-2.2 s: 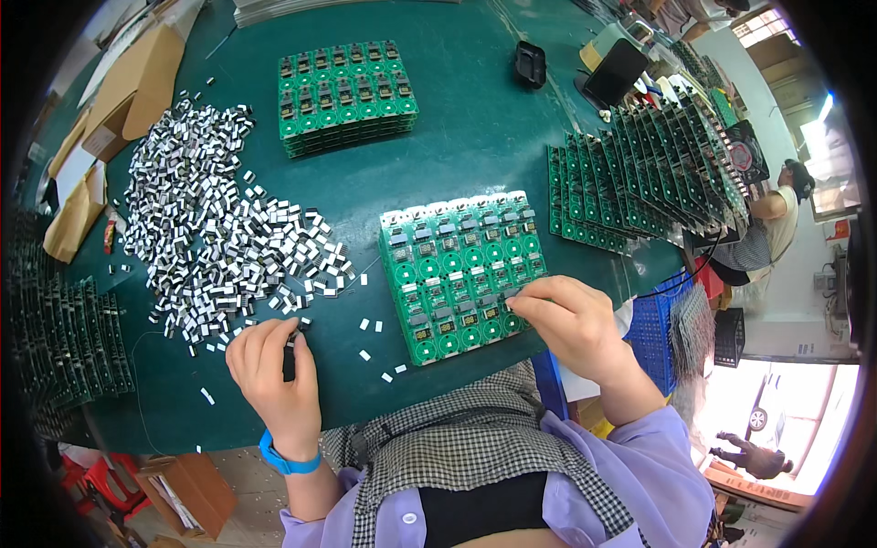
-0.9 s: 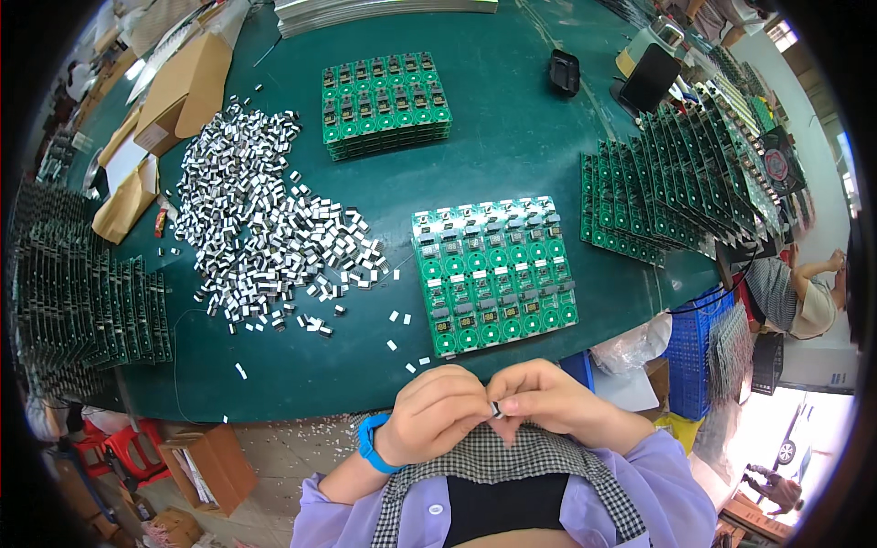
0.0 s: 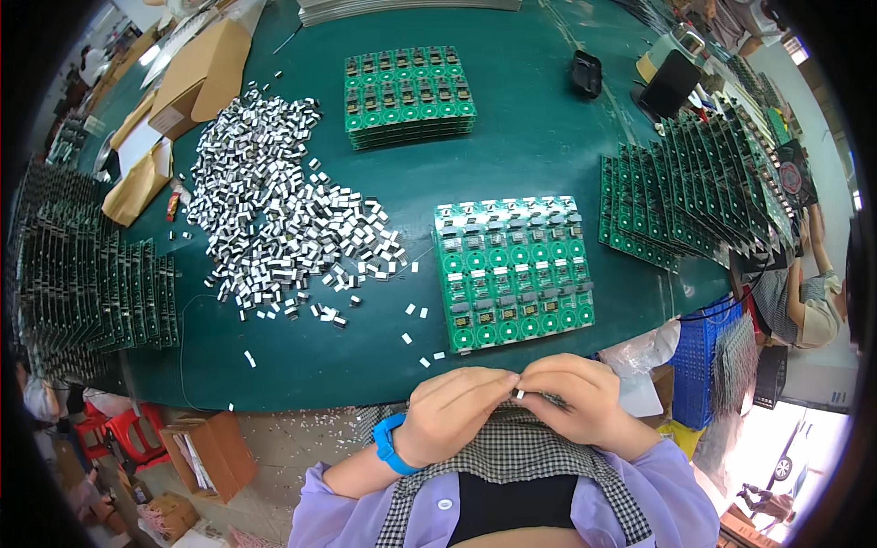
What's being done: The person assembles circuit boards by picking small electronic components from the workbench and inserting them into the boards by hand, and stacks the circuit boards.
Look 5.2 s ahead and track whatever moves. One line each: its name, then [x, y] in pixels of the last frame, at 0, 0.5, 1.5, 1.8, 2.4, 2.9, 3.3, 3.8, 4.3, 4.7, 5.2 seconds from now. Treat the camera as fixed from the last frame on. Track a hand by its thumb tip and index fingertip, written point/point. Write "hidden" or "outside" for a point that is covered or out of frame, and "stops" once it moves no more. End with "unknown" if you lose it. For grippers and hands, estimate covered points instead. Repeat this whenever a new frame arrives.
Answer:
small black-and-white component: [518, 393] [577, 323] hidden hidden hidden hidden hidden hidden hidden hidden hidden
small black-and-white component: hidden hidden [500, 394] [508, 394] [509, 394] [509, 409] [510, 398] [585, 301] [581, 301] [581, 304] hidden
left hand: [499, 393]/[511, 375] [418, 341]/[424, 327] [495, 397]/[495, 382] [497, 403]/[496, 392] [495, 395]/[495, 383] [497, 405]/[496, 399] [496, 399]/[504, 385] [366, 323]/[354, 313] [347, 320]/[343, 302] [358, 319]/[347, 297] [478, 357]/[423, 265]
right hand: [517, 398]/[522, 382] [577, 329]/[581, 310] [502, 400]/[502, 377] [502, 404]/[507, 383] [504, 397]/[514, 373] [504, 407]/[512, 393] [513, 398]/[514, 384] [588, 308]/[591, 294] [596, 320]/[589, 297] [592, 318]/[590, 296] [553, 339]/[589, 243]

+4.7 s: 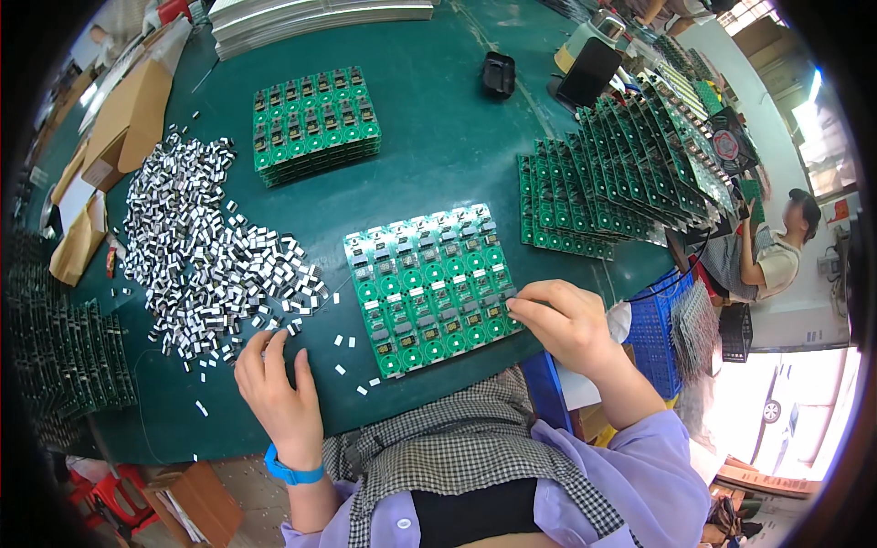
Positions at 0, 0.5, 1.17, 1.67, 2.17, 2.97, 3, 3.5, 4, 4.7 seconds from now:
green circuit board panel: [434, 289] [429, 290] [312, 107] stops
small black-and-white component: hidden hidden hidden [318, 339] [389, 361] [401, 388] [401, 387] [386, 284] [380, 275] [378, 277]
left hand: [293, 357]/[279, 337] [412, 378]/[340, 298] [271, 166]/[238, 120] [322, 349]/[317, 333] [378, 371]/[377, 354] [394, 396]/[387, 380] [394, 394]/[385, 378] [284, 361]/[274, 347] [286, 362]/[277, 342] [330, 370]/[311, 339]
right hand: [524, 322]/[517, 301] [486, 349]/[507, 249] [354, 142]/[389, 86] [420, 357]/[405, 311] [390, 376]/[394, 348] [407, 389]/[403, 377] [408, 389]/[404, 376] [406, 289]/[393, 272] [411, 286]/[385, 268] [407, 290]/[383, 272]

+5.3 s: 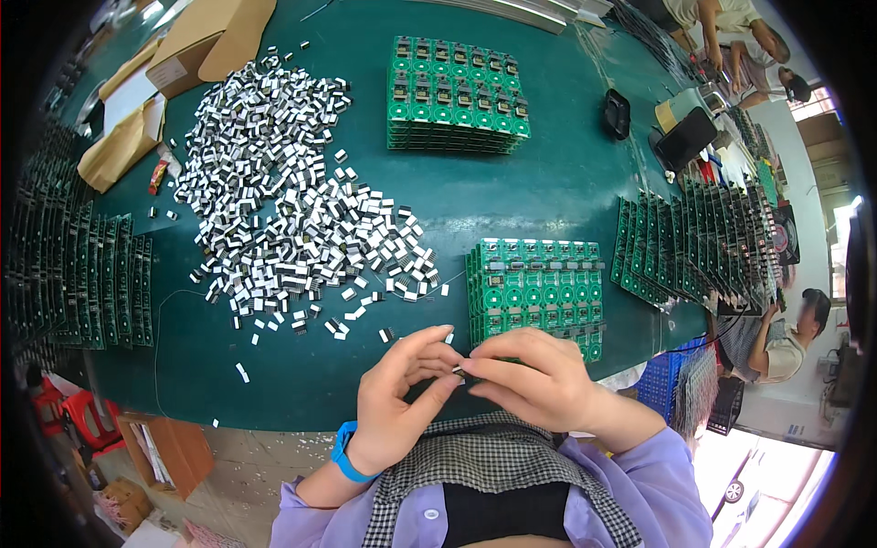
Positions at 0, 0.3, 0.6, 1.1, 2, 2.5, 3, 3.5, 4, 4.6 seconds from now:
small black-and-white component: [459, 371] [473, 378] [490, 397] [491, 403] [517, 280] hidden hidden hidden hidden hidden
small black-and-white component: hidden hidden hidden hidden hidden [450, 362] [485, 383] [492, 402] [500, 384] [490, 388]
left hand: [450, 377]/[445, 327] [461, 386]/[458, 342] [474, 396]/[473, 390] [477, 403]/[478, 394] [385, 340]/[380, 325] [442, 375]/[433, 321] [469, 383]/[469, 367] [477, 396]/[477, 391] [475, 388]/[484, 372] [472, 390]/[472, 381]
right hand: [478, 389]/[470, 361] [484, 379]/[484, 371] [485, 408]/[492, 387] [481, 410]/[487, 391] [530, 291]/[527, 274] [523, 306]/[518, 280] [483, 391]/[486, 369] [488, 402]/[492, 386] [499, 385]/[502, 365] [491, 391]/[494, 374]

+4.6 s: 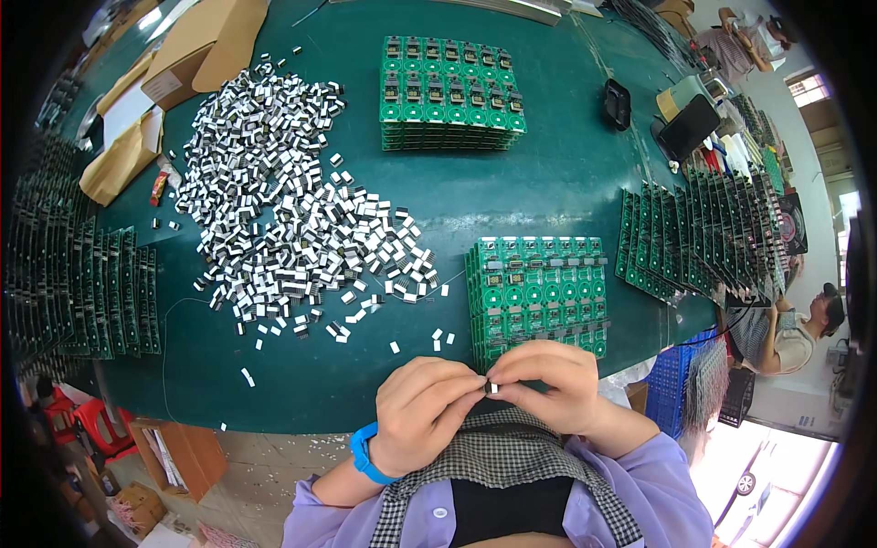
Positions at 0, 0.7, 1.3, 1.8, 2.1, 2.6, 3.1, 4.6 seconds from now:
small black-and-white component: [492, 388] [536, 272] [531, 272] [531, 274] hidden hidden hidden hidden
small black-and-white component: hidden hidden [383, 342] [419, 343] [437, 348] [495, 387] [496, 395] [554, 274]
left hand: [474, 391]/[473, 382] [334, 333]/[323, 325] [374, 349]/[374, 330] [412, 354]/[416, 330] [429, 359]/[429, 333] [476, 398]/[477, 385] [483, 390]/[478, 382] [300, 340]/[292, 322]
right hand: [494, 391]/[496, 375] [545, 280]/[547, 266] [551, 295]/[540, 274] [555, 293]/[542, 271] [545, 303]/[538, 277] [494, 395]/[496, 375] [494, 398]/[501, 383] [566, 286]/[563, 272]

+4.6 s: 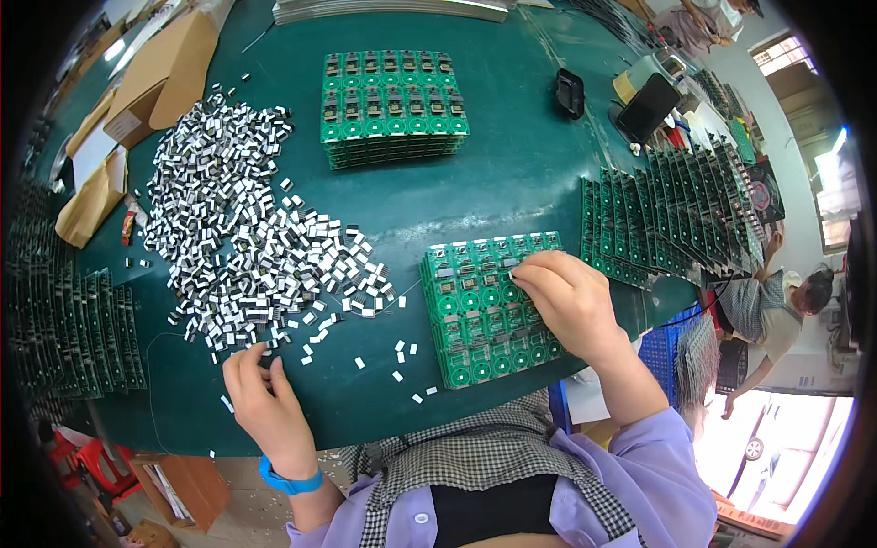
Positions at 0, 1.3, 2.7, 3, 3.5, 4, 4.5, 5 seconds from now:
small black-and-white component: hidden [450, 395] [459, 404] [486, 390] [534, 273] [525, 272] hidden hidden
small black-and-white component: hidden hidden hidden hidden hidden [285, 334] [452, 393] [471, 413]
left hand: [272, 364]/[262, 347] [435, 396]/[431, 375] [445, 403]/[449, 392] [443, 394]/[440, 390] [287, 346]/[282, 337] [279, 346]/[274, 334] [442, 396]/[439, 384] [452, 411]/[455, 404]
right hand: [527, 284]/[521, 270] [453, 396]/[454, 382] [461, 406]/[464, 394] [481, 392]/[486, 381] [539, 281]/[542, 267] [546, 288]/[536, 268] [467, 399]/[464, 375] [469, 412]/[469, 397]

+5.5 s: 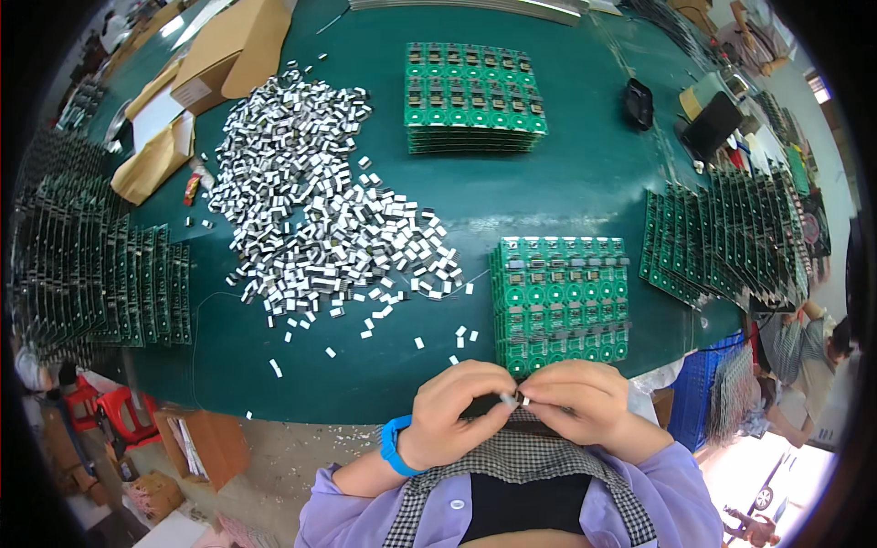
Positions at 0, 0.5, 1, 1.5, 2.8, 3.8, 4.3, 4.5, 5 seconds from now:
small black-and-white component: [525, 400] [541, 369] [604, 272] [602, 271] hidden hidden hidden hidden hidden
small black-and-white component: hidden hidden hidden [400, 297] [538, 409] [616, 269] [615, 271] [612, 272] hidden
small black-and-white component: hidden hidden hidden hidden hidden hidden [390, 298] [392, 296] [515, 392]
left hand: [509, 403]/[512, 390] [494, 381]/[502, 375] [408, 310]/[399, 288] [399, 307]/[396, 293] [531, 409]/[528, 400] [382, 307]/[377, 294] [384, 306]/[383, 298] [382, 305]/[384, 299] [498, 386]/[499, 381]
right hand: [523, 403]/[525, 390] [544, 369]/[546, 357] [620, 288]/[614, 269] [619, 287]/[610, 268] [533, 416]/[540, 400] [623, 281]/[624, 267] [626, 282]/[625, 268] [621, 286]/[620, 271] [516, 398]/[524, 380]

